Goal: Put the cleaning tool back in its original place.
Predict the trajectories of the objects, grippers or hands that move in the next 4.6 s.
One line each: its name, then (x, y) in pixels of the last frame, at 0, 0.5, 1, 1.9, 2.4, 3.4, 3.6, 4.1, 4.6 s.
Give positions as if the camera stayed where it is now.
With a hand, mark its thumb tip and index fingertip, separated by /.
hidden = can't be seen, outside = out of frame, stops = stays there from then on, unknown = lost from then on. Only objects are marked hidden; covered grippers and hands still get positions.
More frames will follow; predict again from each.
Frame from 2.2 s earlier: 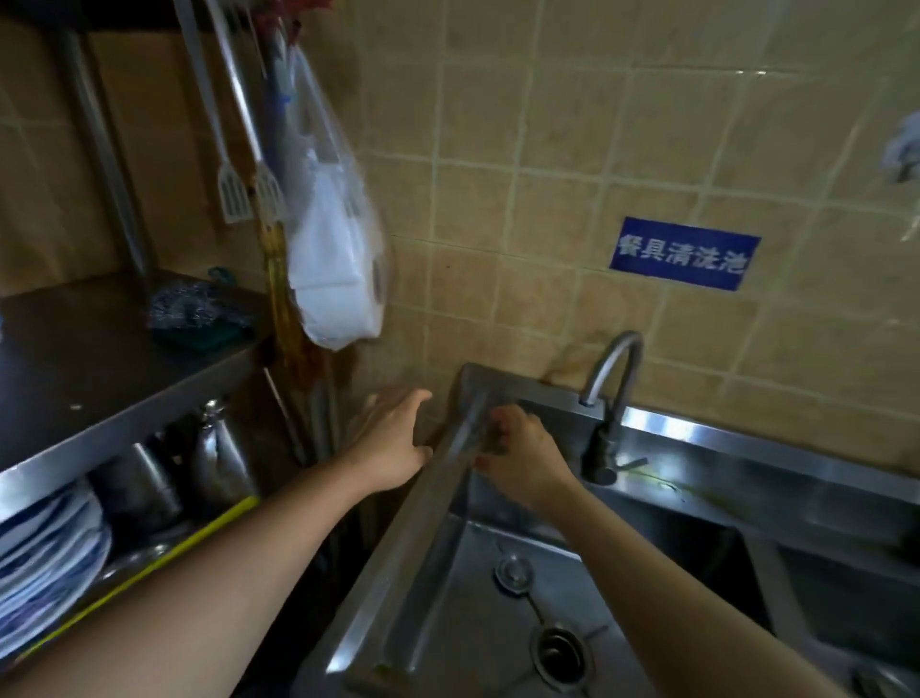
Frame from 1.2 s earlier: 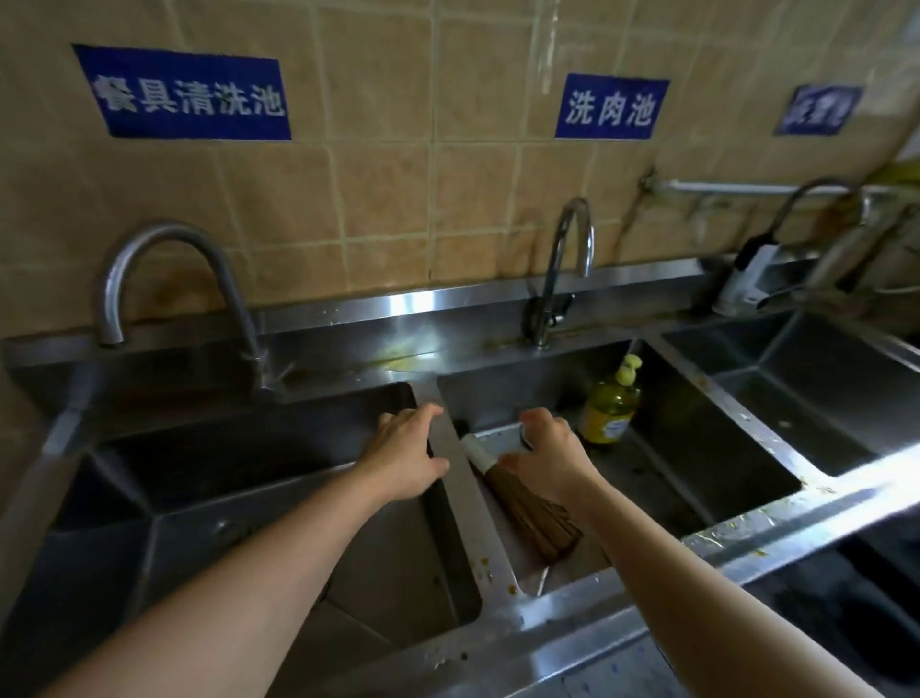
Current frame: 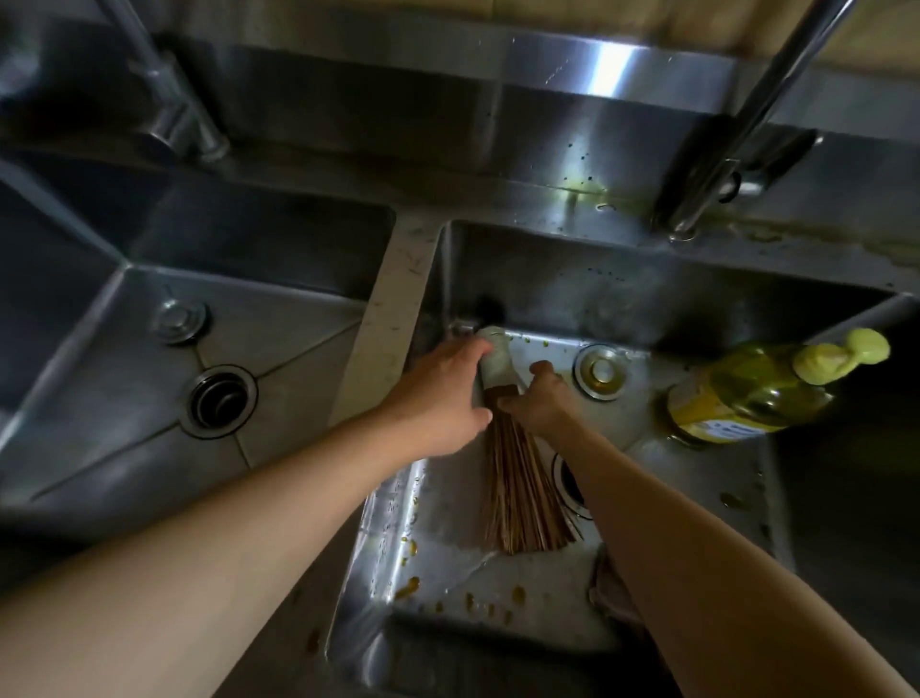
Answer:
bamboo pot brush with white handle: (517, 453) (517, 457) (563, 428) (698, 449) (731, 441) (870, 439) (677, 486) (659, 435) (698, 419)
yellow dish soap pump bottle: (747, 396) (747, 396) (747, 396) (747, 396) (747, 396) (747, 396) (747, 396) (747, 396) (725, 394)
left hand: (494, 404)/(494, 335) (491, 401)/(497, 343) (515, 420)/(528, 329) (601, 444)/(607, 342) (657, 428)/(651, 326) (770, 330)/(752, 252) (677, 404)/(649, 348) (625, 354)/(578, 309) (669, 348)/(627, 303)
right hand: (500, 397)/(532, 371) (483, 395)/(507, 383) (542, 388)/(575, 350) (686, 414)/(749, 367) (700, 424)/(743, 368) (742, 408)/(774, 318) (740, 417)/(752, 351) (842, 396)/(894, 364) (835, 349)/(840, 332)

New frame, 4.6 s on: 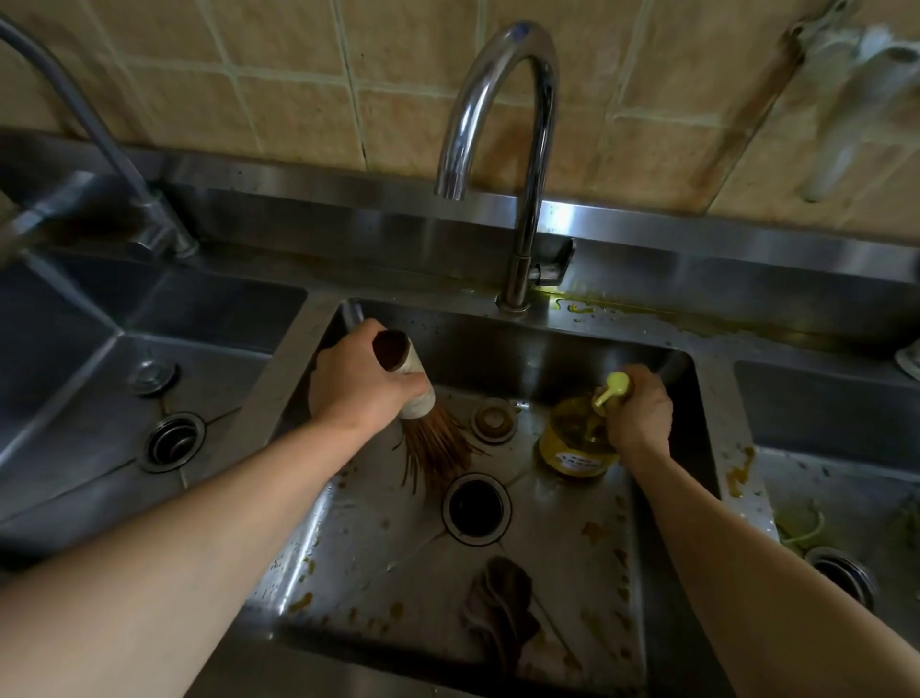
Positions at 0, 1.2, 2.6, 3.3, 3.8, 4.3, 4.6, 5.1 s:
bamboo pot brush with white handle: (423, 417) (222, 431) (77, 491) outside outside hidden hidden hidden
yellow dish soap pump bottle: (582, 435) (468, 437) (436, 472) (409, 442) (53, 364) outside outside outside
left hand: (430, 377)/(400, 348) (215, 361)/(154, 327) (42, 396)/outside outside unknown
right hand: (608, 388)/(615, 376) (496, 351)/(499, 325) (460, 376)/(463, 353) (369, 302)/(386, 286) outside outside unknown

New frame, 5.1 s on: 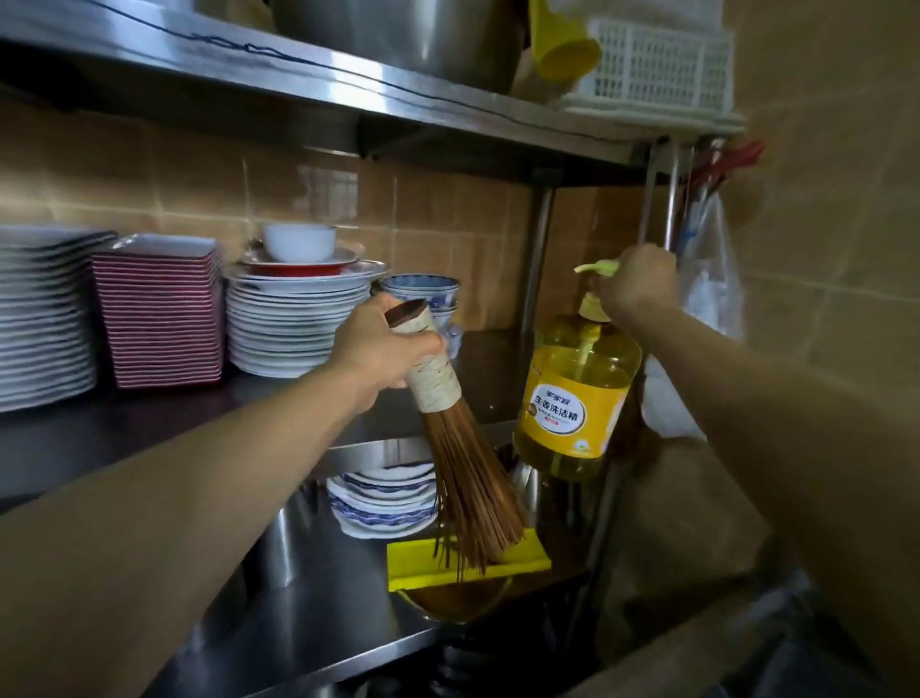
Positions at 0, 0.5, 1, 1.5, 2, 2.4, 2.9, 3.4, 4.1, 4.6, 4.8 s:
bamboo pot brush with white handle: (453, 435) (489, 379) (490, 376) (504, 383) (514, 379) (524, 387) (548, 405) (554, 422) (553, 400) (540, 383) (540, 383)
yellow dish soap pump bottle: (576, 393) (523, 334) (511, 325) (513, 320) (520, 317) (538, 318) stops
left hand: (446, 340)/(425, 308) (474, 289)/(461, 275) (478, 295)/(467, 283) (488, 304)/(478, 296) (493, 299)/(482, 293) (498, 306)/(488, 305) (506, 323)/(493, 328) (512, 346)/(495, 354) (499, 357)/(490, 339) (611, 399)/(607, 375) (690, 461)/(685, 431)
right hand: (591, 278)/(619, 272) (529, 250)/(546, 249) (516, 252)/(530, 248) (521, 247)/(535, 245) (523, 250)/(538, 246) (545, 250)/(557, 249) (551, 281)/(554, 277) (545, 332)/(554, 320) (555, 345)/(574, 330) (636, 410)/(673, 386) (719, 477)/(763, 452)

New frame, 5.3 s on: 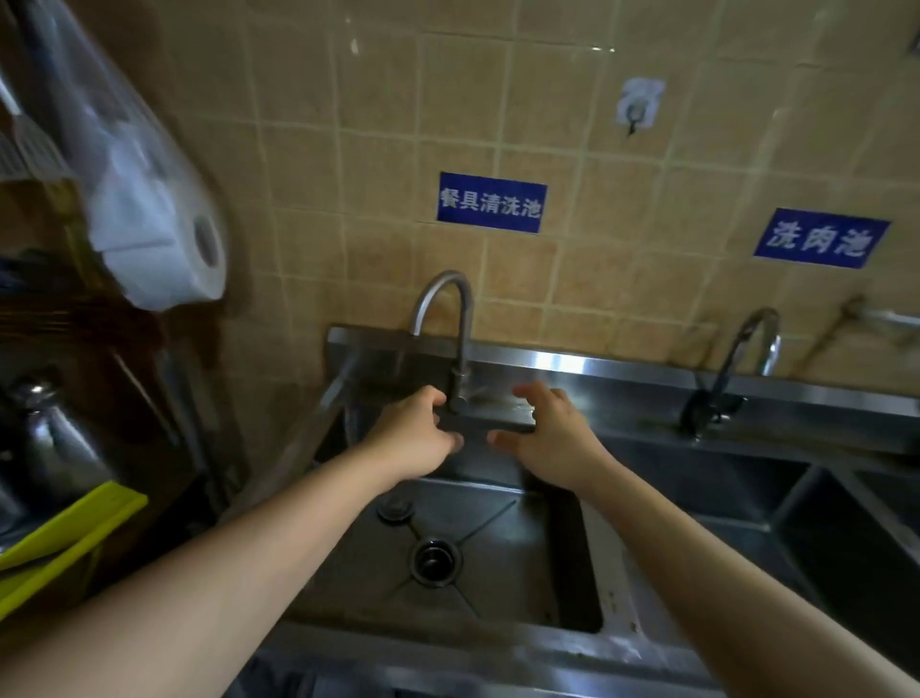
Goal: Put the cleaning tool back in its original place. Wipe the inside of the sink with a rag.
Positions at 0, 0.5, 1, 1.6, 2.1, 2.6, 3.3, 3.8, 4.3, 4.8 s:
dark brown rag: hidden hidden (779, 670) (779, 670) (779, 666) (786, 653) (766, 533) (709, 581) (813, 602) (736, 594)
left hand: (464, 436)/(446, 395) (633, 513)/(608, 468) (689, 523)/(671, 495) (719, 561)/(693, 542) (728, 591)/(699, 574) (711, 575)/(688, 560) (664, 577)/(653, 556) (658, 581)/(650, 560) (664, 613)/(655, 582) (658, 609)/(651, 585)
right hand: (485, 430)/(508, 387) (701, 512)/(721, 475) (771, 551)/(782, 528) (790, 596)/(791, 583) (792, 685)/(773, 650) (789, 646)/(762, 630) (766, 543)/(768, 520) (717, 595)/(699, 574) (815, 619)/(813, 591) (748, 602)/(743, 589)

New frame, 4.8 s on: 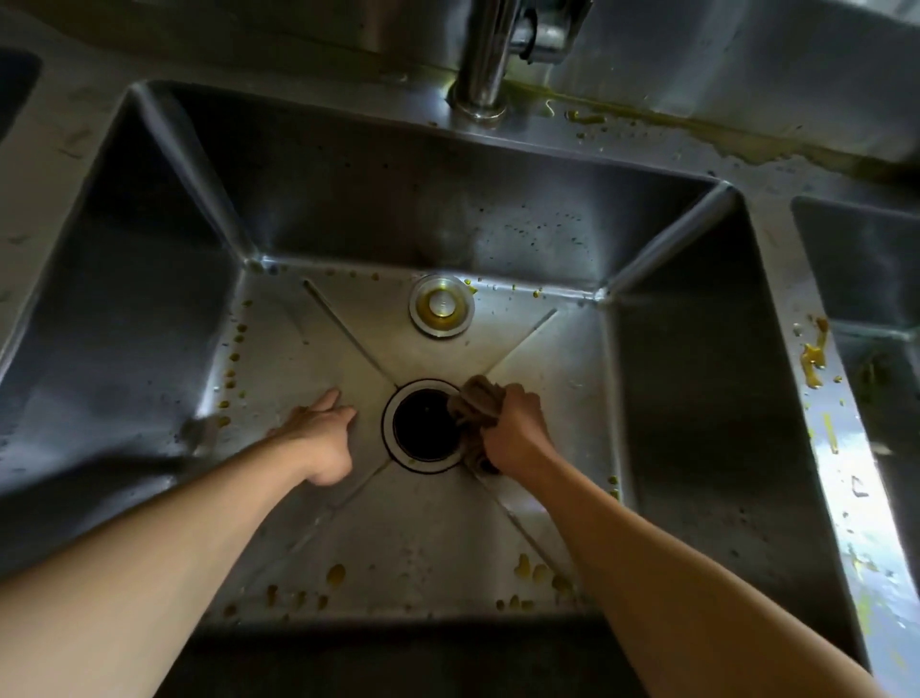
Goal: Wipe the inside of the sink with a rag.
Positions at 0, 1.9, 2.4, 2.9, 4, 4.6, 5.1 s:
dark brown rag: (477, 413) (449, 450) (472, 571) (410, 548) (310, 547) (176, 600) (290, 456)
left hand: (325, 449)/(352, 396) (361, 558)/(358, 490) (353, 515)/(332, 459) (271, 547)/(295, 486) (178, 549)/(221, 466) (145, 420)/(204, 358) (143, 432)/(175, 381)
right hand: (493, 424)/(502, 397) (451, 454)/(463, 410) (467, 566)/(453, 553) (412, 563)/(376, 532) (308, 595)/(279, 563) (203, 655)/(165, 598) (304, 480)/(288, 437)

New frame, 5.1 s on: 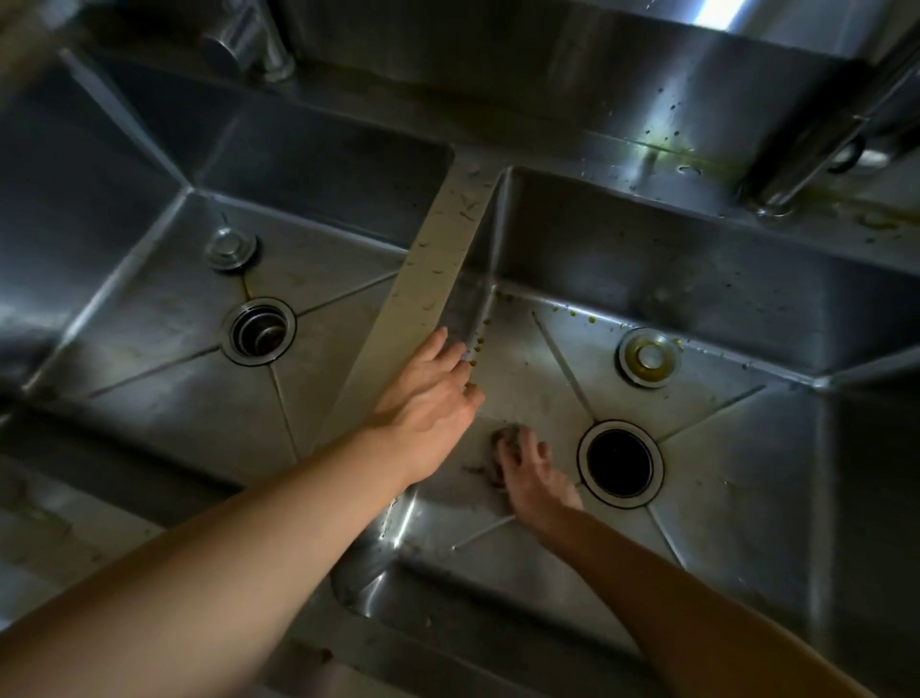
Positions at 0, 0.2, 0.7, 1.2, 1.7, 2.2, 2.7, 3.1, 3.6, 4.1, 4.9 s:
dark brown rag: (505, 452) (570, 459) (484, 384) (603, 429) (604, 420) (604, 411) (558, 318) (595, 428) (656, 444) (686, 438) (732, 435)
round metal drain stopper: (648, 357) (648, 357) (648, 357) (648, 357) (648, 357) (648, 357) (648, 357) (648, 357) (656, 360) (640, 385) (651, 425)
left hand: (457, 409)/(473, 377) (454, 414)/(476, 378) (486, 341)/(495, 306) (484, 324)/(491, 303) (492, 294)/(493, 276) (507, 307)/(506, 287) (511, 388)/(527, 354) (522, 398)/(539, 371) (656, 396)/(645, 329) (642, 419)/(642, 352) (633, 419)/(678, 390)
right hand: (510, 475)/(500, 436) (586, 471)/(583, 435) (458, 434)/(454, 373) (602, 428)/(611, 413) (473, 344)/(480, 301) (597, 420)/(601, 396) (562, 335)/(552, 295) (606, 428)/(593, 406) (674, 457)/(658, 429) (696, 455)/(688, 433) (742, 438)/(731, 418)

